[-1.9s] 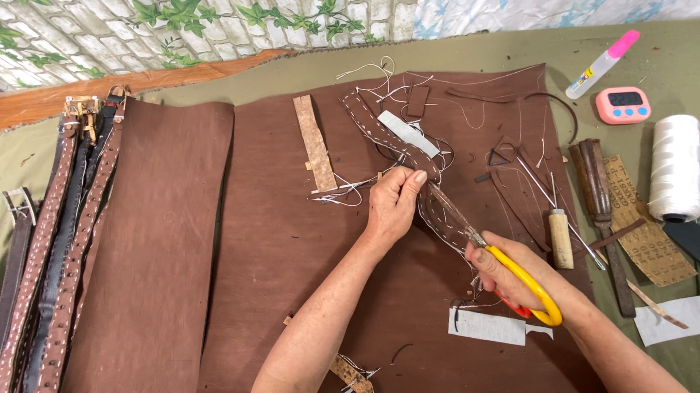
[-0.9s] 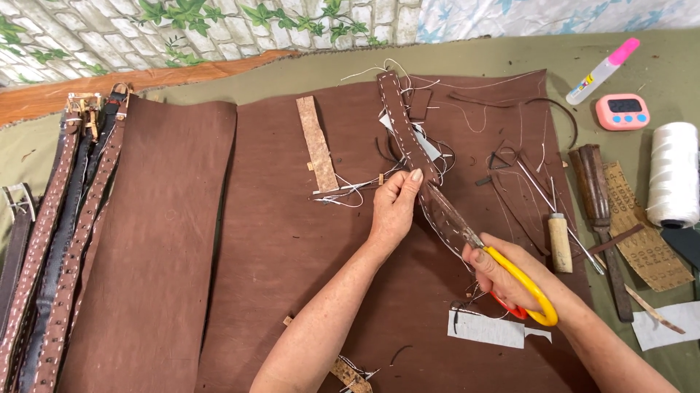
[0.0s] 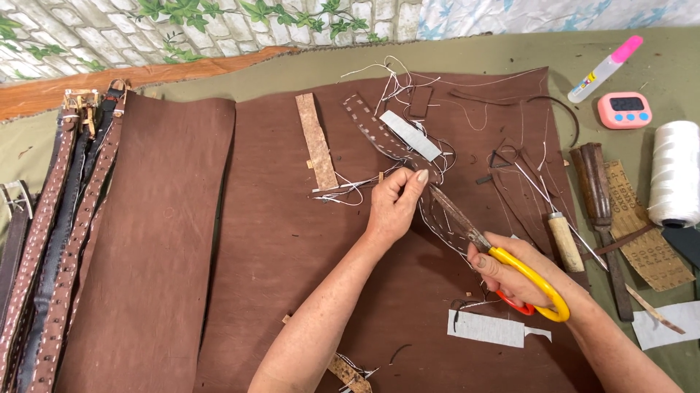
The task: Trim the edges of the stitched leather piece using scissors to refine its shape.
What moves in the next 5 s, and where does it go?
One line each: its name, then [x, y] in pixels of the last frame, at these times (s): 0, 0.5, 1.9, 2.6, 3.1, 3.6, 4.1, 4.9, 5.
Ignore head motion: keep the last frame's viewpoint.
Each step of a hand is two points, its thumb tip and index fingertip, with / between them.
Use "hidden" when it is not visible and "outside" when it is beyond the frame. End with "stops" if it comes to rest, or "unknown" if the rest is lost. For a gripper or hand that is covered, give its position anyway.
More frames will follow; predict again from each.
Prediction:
brown leather strap with white stitching and buckle: [428, 178] [430, 181] [440, 176] [439, 177] [434, 182] [428, 187] [426, 194] [421, 198] [421, 200]
left hand: [421, 175]/[418, 195] [424, 176]/[410, 200] [438, 186]/[447, 179] [430, 183]/[441, 184] [428, 185]/[437, 184] [423, 180]/[429, 197] [420, 179]/[425, 197] [420, 181]/[413, 202] [422, 182]/[414, 204]
right hand: [471, 255]/[473, 266] [469, 263]/[477, 270] [471, 255]/[477, 260] [471, 258]/[476, 263] [488, 253]/[478, 265] [502, 254]/[478, 269] [470, 266]/[477, 275] [476, 268]/[471, 281] [465, 273]/[482, 287]

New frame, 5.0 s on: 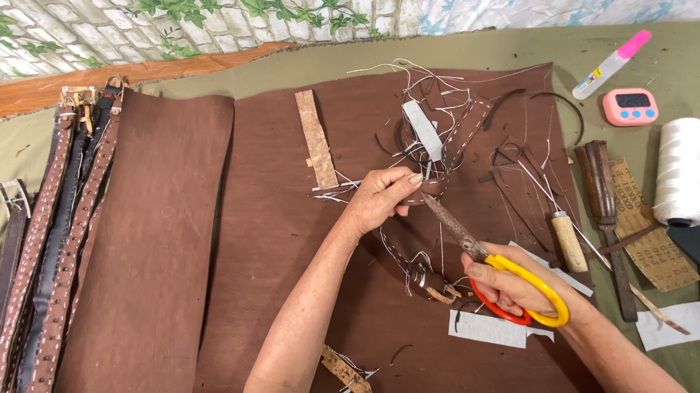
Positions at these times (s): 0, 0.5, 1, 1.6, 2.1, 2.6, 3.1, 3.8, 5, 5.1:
brown leather strap with white stitching and buckle: [419, 194] [412, 204] [419, 188] [426, 180] [426, 182] [428, 185] [426, 186] [428, 184] [427, 191] [426, 192]
left hand: [419, 177]/[412, 198] [416, 188]/[423, 203] [416, 174]/[414, 189] [417, 171]/[426, 181] [418, 174]/[418, 192] [423, 178]/[414, 199] [418, 175]/[409, 199] [420, 174]/[426, 190] [421, 173]/[424, 202] [420, 173]/[426, 198]
right hand: [463, 268]/[479, 282] [459, 279]/[478, 286] [477, 253]/[470, 266] [489, 245]/[459, 273] [489, 245]/[462, 272] [470, 263]/[490, 265] [484, 252]/[470, 272] [497, 250]/[472, 268] [488, 257]/[474, 276] [484, 260]/[476, 273]

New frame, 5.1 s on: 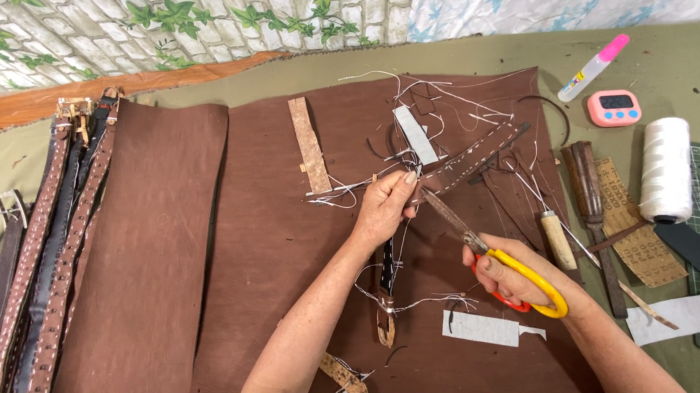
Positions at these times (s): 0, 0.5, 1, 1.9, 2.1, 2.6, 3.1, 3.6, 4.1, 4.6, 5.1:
scissors with yellow and red handles: [483, 250] [484, 255] [486, 253] [488, 247] [490, 245] [484, 250] [478, 254] [481, 241] [451, 226] [453, 192] [463, 188]
brown leather strap with white stitching and buckle: [420, 191] [421, 193] [422, 192] [424, 187] [424, 184] [424, 187] [420, 187] [426, 181] [406, 167] [412, 137] [411, 132]
left hand: [414, 173]/[420, 197] [418, 175]/[420, 201] [416, 181]/[420, 204] [393, 169]/[420, 182] [415, 204]/[429, 200] [461, 233]/[472, 224] [459, 236]/[469, 228] [418, 207]/[425, 200] [371, 174]/[404, 180] [396, 131]/[402, 141] [400, 135]/[410, 147]
right hand: [478, 257]/[471, 270] [466, 266]/[470, 262] [469, 266]/[470, 269] [469, 262]/[472, 264] [473, 258]/[474, 262] [460, 261]/[468, 265] [456, 265]/[463, 269] [465, 246]/[464, 253] [435, 230]/[436, 242] [436, 190]/[436, 208] [452, 182]/[453, 212]

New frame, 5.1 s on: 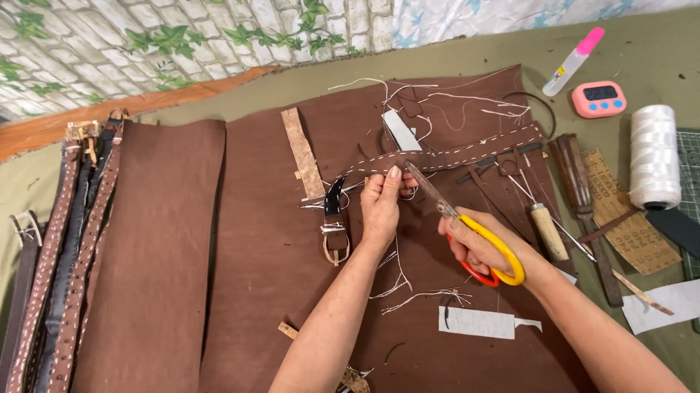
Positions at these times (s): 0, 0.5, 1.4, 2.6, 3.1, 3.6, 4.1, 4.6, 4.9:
scissors with yellow and red handles: [457, 217] [478, 227] [466, 225] [471, 226] [475, 228] [473, 230] [474, 235] [476, 228] [469, 232]
brown leather strap with white stitching and buckle: [406, 163] [412, 169] [409, 171] [414, 173] [420, 172] [420, 172] [420, 172] [420, 163] [417, 169]
left hand: [395, 166]/[406, 176] [404, 172]/[417, 181] [408, 177]/[414, 181] [412, 179]/[414, 186] [423, 188]/[457, 191] [427, 193]/[462, 195] [429, 192]/[460, 199] [438, 191]/[445, 201] [417, 178]/[418, 178]
right hand: [445, 212]/[449, 240] [462, 244]/[477, 246] [447, 227]/[458, 249] [452, 232]/[462, 246] [464, 227]/[465, 249] [465, 226]/[477, 265] [453, 240]/[475, 275] [461, 234]/[464, 243] [451, 237]/[456, 248]

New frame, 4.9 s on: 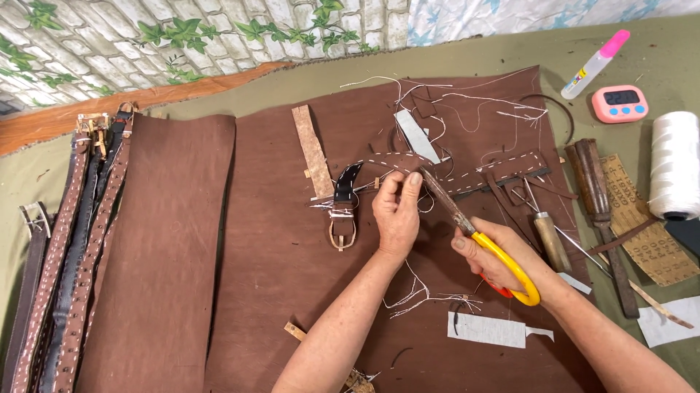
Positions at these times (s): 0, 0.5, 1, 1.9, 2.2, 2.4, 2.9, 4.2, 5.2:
brown leather strap with white stitching and buckle: [419, 166] [417, 167] [423, 161] [423, 161] [423, 161] [423, 161] [417, 167] [414, 168] [400, 174]
left hand: [418, 174]/[420, 175] [413, 167]/[423, 180] [442, 184]/[461, 194] [440, 194]/[472, 192] [437, 193]/[468, 194] [457, 187]/[478, 196] [410, 170]/[420, 175] [405, 164]/[417, 169] [387, 157]/[389, 152]
right hand: [454, 238]/[458, 249] [468, 225]/[464, 253] [460, 231]/[463, 248] [472, 242]/[470, 263] [453, 234]/[476, 273] [462, 228]/[471, 254] [470, 226]/[456, 251] [467, 230]/[456, 251] [468, 244]/[449, 261]

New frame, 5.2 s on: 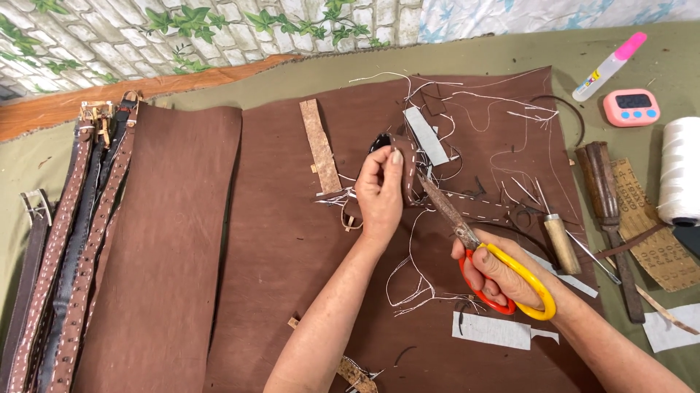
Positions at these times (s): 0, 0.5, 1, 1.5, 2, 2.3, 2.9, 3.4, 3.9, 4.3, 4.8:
scissors with yellow and red handles: [476, 245] [477, 243] [477, 243] [475, 244] [475, 244] [479, 242] [489, 230] [484, 232] [481, 235] [487, 234] [490, 222]
brown leather strap with white stitching and buckle: [409, 172] [418, 173] [419, 172] [421, 171] [424, 175] [424, 175] [436, 171] [431, 169] [434, 167] [434, 167] [445, 164]
left hand: [396, 154]/[397, 150] [405, 162]/[412, 152] [406, 165]/[412, 162] [410, 172]/[411, 171] [411, 169]/[418, 179] [412, 170]/[416, 181] [439, 187]/[431, 190] [441, 181]/[430, 162] [439, 180]/[436, 170] [438, 180]/[435, 169] [455, 195]/[451, 193]
right hand: [475, 245]/[455, 261] [475, 243]/[457, 259] [479, 238]/[457, 257] [478, 245]/[455, 260] [469, 245]/[458, 263] [465, 245]/[466, 264] [476, 231]/[469, 250] [469, 232]/[465, 252] [475, 234]/[463, 249] [468, 238]/[470, 242] [470, 228]/[472, 238]

